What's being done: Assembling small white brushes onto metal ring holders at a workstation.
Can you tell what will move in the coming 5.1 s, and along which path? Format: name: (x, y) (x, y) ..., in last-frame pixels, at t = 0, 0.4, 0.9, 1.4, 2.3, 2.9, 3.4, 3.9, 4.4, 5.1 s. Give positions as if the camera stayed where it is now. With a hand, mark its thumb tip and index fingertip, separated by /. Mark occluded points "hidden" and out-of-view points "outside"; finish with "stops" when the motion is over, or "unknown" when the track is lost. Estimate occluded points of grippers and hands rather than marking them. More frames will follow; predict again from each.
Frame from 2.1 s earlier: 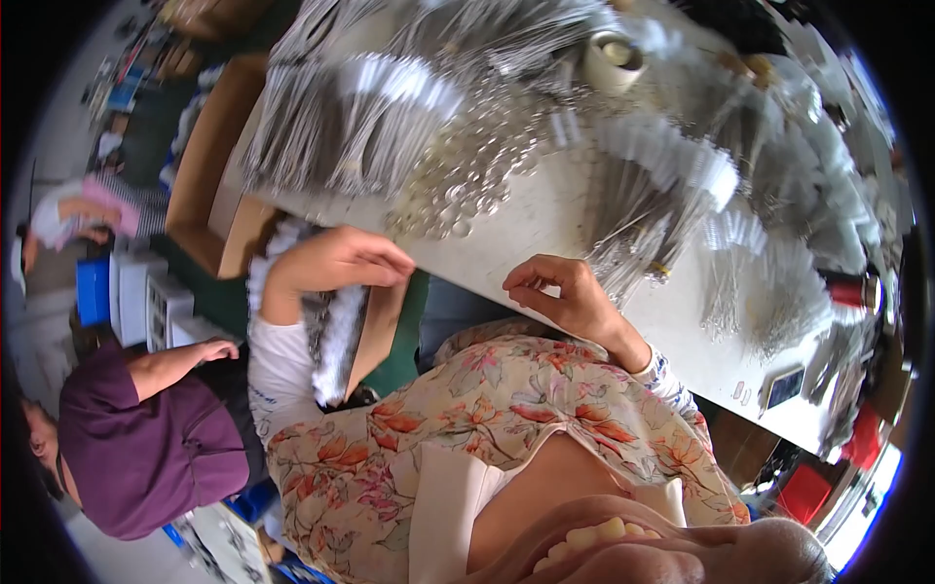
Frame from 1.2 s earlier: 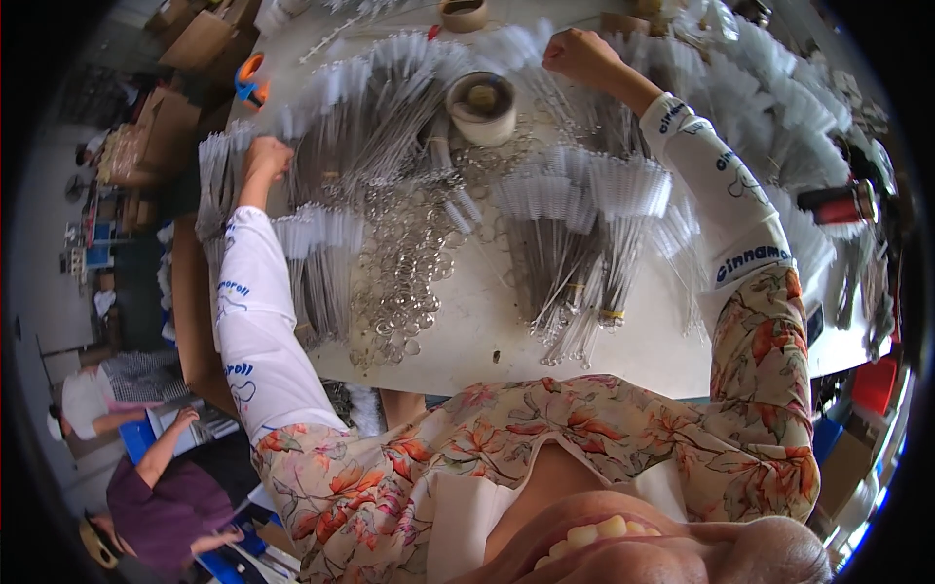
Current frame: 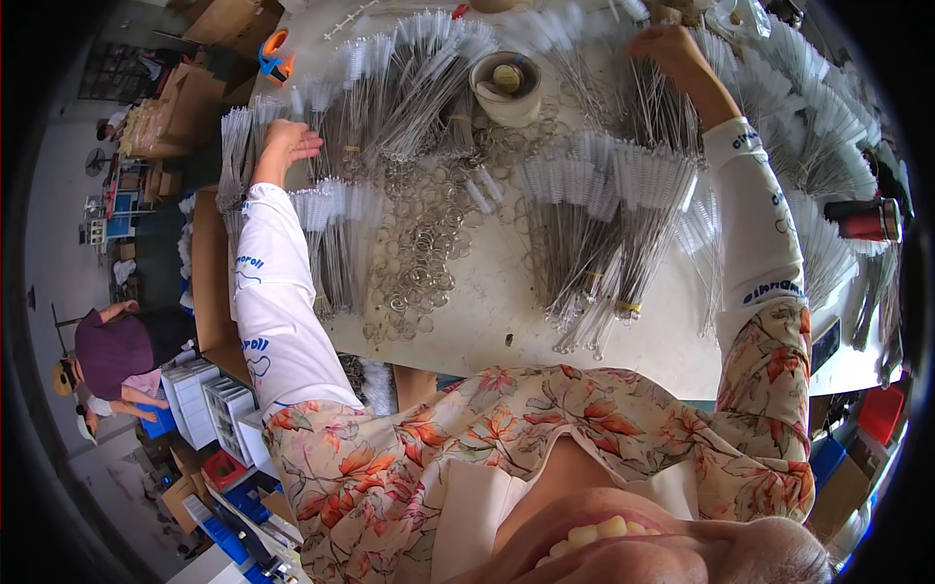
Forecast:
bunch of small white wire brushes: hidden hidden outside (522, 120) (749, 345) (713, 356) (598, 365) (586, 395) (561, 412) (580, 394)
metal ring holder: hidden hidden hidden hidden hidden hidden (496, 319) (512, 392) (513, 417) (505, 405)
left hand: (307, 122)/(308, 126) (399, 87)/(394, 84) outside (517, 164)/(545, 179) (604, 391)/(609, 378) (491, 271)/(490, 260) (475, 317)/(482, 309) (506, 378)/(509, 360) (501, 394)/(507, 388) (503, 397)/(510, 380)
right hand: (633, 46)/(634, 44) (751, 9)/(736, 6) (726, 88)/(733, 84) (827, 125)/(803, 118) (697, 358)/(697, 358) (638, 355)/(641, 351) (555, 360)/(552, 354) (523, 405)/(516, 408) (521, 428)/(517, 419) (523, 418)/(521, 403)

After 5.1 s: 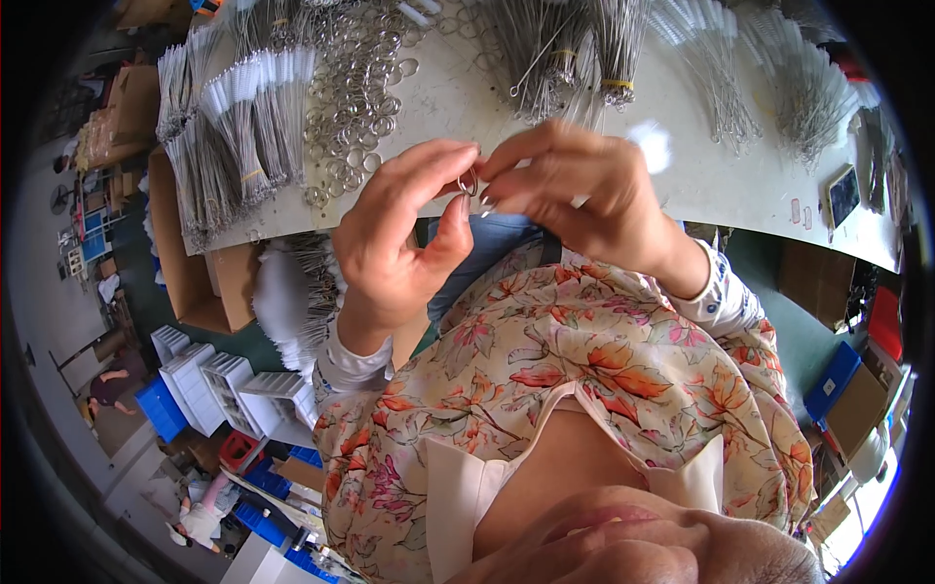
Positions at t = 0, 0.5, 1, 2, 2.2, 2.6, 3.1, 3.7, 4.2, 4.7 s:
bunch of small white wire brushes: (584, 168) (499, 179) (567, 164) (559, 169) stops
metal ring holder: (467, 182) (465, 172) (459, 182) (451, 192) stops
bunch of small white wire brushes: hidden hidden hidden (264, 58) (163, 126) (194, 161) (197, 155) (169, 190) (179, 190) (512, 1)
left hand: (468, 189)/(468, 146) (456, 175)/(452, 133) (391, 144)/(333, 105) (269, 73)/(268, 78) (173, 123)/(174, 128) (210, 168)/(207, 173) (207, 167)/(203, 172) (189, 207)/(185, 203) (187, 199)/(194, 199) (544, 55)/(546, 13)
right hand: (503, 211)/(494, 183) (485, 170)/(473, 175) (494, 187)/(483, 177) (461, 14)/(468, 4) outside (709, 6)/(706, 3) (707, 33)/(713, 36) (745, 64)/(753, 67) unknown

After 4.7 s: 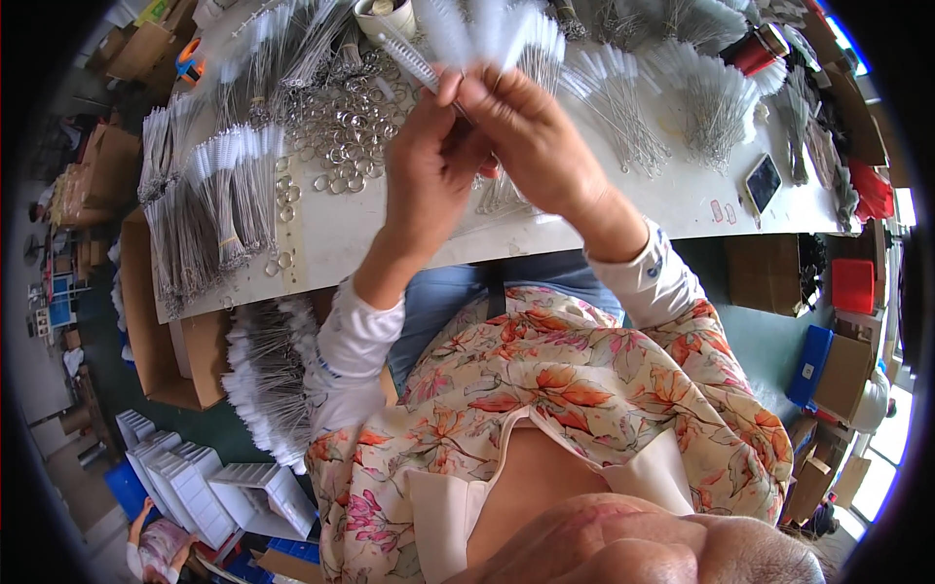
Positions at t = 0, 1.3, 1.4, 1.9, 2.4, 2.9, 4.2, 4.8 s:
bunch of small white wire brushes: (504, 222) (504, 222) (504, 222) (514, 222) (467, 265) (477, 256) (421, 270) (359, 293)
metal ring holder: (414, 245) (414, 245) (414, 245) (421, 228) (456, 252) (451, 221) (384, 251) (334, 275)
bunch of small white wire brushes: (460, 80) (570, 274) (671, 221) (532, 228) (496, 270) (474, 253) (421, 274) (346, 310)
left hand: (483, 118)/(483, 87) (545, 291)/(539, 264) (484, 263)/(461, 237) (422, 237)/(418, 223) (440, 252)/(456, 233) (439, 229)/(437, 198) (374, 251)/(386, 241) (303, 267)/(321, 265)
right hand: (459, 101)/(438, 108) (560, 281)/(563, 289) (606, 241)/(606, 235) (457, 259)/(456, 253) (480, 270)/(476, 280) (467, 211)/(456, 224) (419, 253)/(415, 256) (352, 284)/(344, 267)

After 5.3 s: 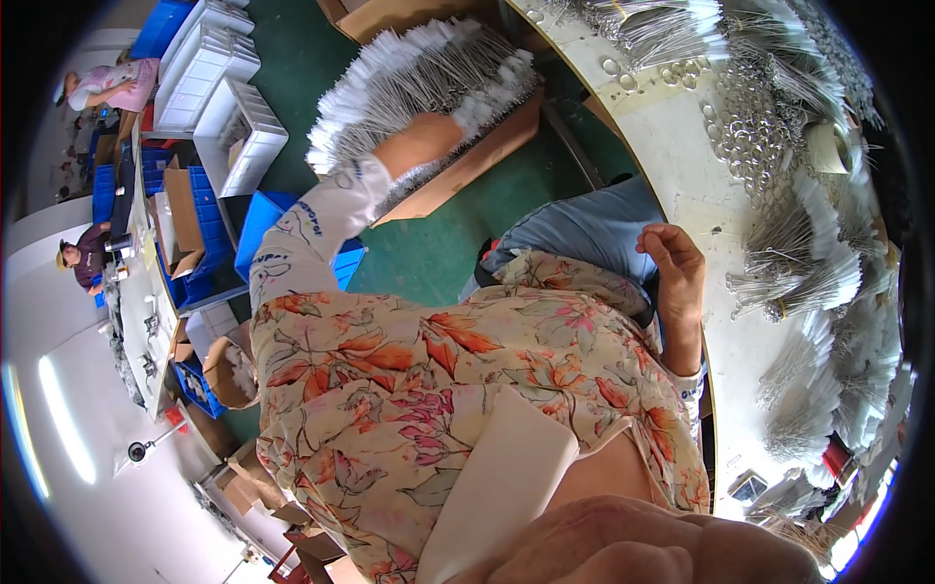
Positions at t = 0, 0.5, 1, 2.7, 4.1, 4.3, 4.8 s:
bunch of small white wire brushes: hidden hidden hidden hidden (771, 398) (758, 417) (755, 431)
left hand: (457, 147)/(452, 143) (637, 218)/(642, 209) outside unknown
right hand: (649, 238)/(645, 230) (667, 278)/(662, 268) (837, 355)/(835, 344) (891, 320)/(890, 315) (794, 395)/(785, 399) (741, 378)/(741, 377) (743, 358)/(743, 359)

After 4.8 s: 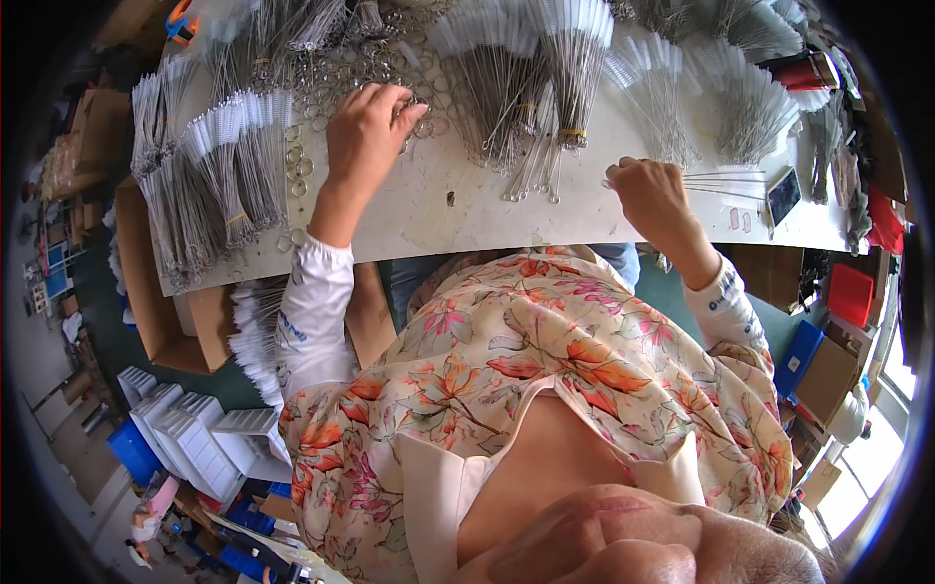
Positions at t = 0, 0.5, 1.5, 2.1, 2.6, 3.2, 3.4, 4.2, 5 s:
bunch of small white wire brushes: (701, 181) (537, 153) (467, 147) (504, 197) (506, 220) stops
metal ring holder: (409, 105) (427, 127) (436, 141) (407, 208) stops
bunch of small white wire brushes: hidden hidden hidden hidden hidden (506, 20) (664, 64) (685, 66) (758, 96)
left hand: (427, 111)/(414, 107) (435, 116)/(420, 121) (426, 154)/(416, 116) (301, 137)/(287, 138) (291, 154)/(283, 158) (288, 139)/(285, 144) (232, 143)/(231, 136) (173, 212)/(173, 217) (253, 118)/(280, 102)
right hand: (605, 183)/(608, 182) (493, 141)/(485, 140) (461, 132)/(449, 142) (426, 208)/(423, 200) (428, 85)/(440, 73) (510, 28)/(510, 33) (680, 15)/(660, 17) (687, 69)/(689, 70) (775, 71)/(764, 74)

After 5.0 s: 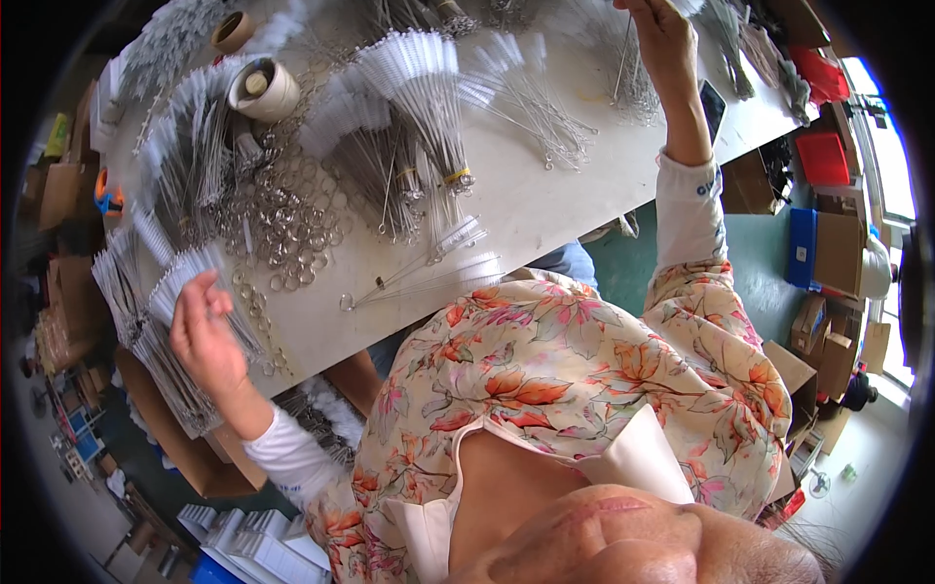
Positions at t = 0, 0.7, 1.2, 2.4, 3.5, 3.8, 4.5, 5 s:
bunch of small white wire brushes: (431, 285) (431, 285) (431, 285) (363, 302) (371, 346) (355, 344) (330, 339) (300, 363)
metal ring holder: (346, 302) (346, 302) hidden (338, 317) (325, 335) (326, 339) (307, 331) (276, 386)
bunch of small white wire brushes: (628, 36) (436, 270) (411, 252) (386, 303) (378, 348) (355, 342) (329, 340) (291, 389)
left hand: (189, 288)/(205, 264) (433, 215)/(426, 201) (439, 323)/(381, 183) (335, 319)/(335, 308) (313, 335)/(306, 308) (311, 328)/(307, 311) (282, 330)/(287, 311) (249, 394)/(253, 378)
right hand: outside/(623, 10) (425, 125)/(386, 145) (396, 251)/(388, 251) (384, 305)/(383, 306) (347, 334)/(337, 324) (338, 328)/(337, 321) (333, 325)/(320, 316) (298, 393)/(284, 368)

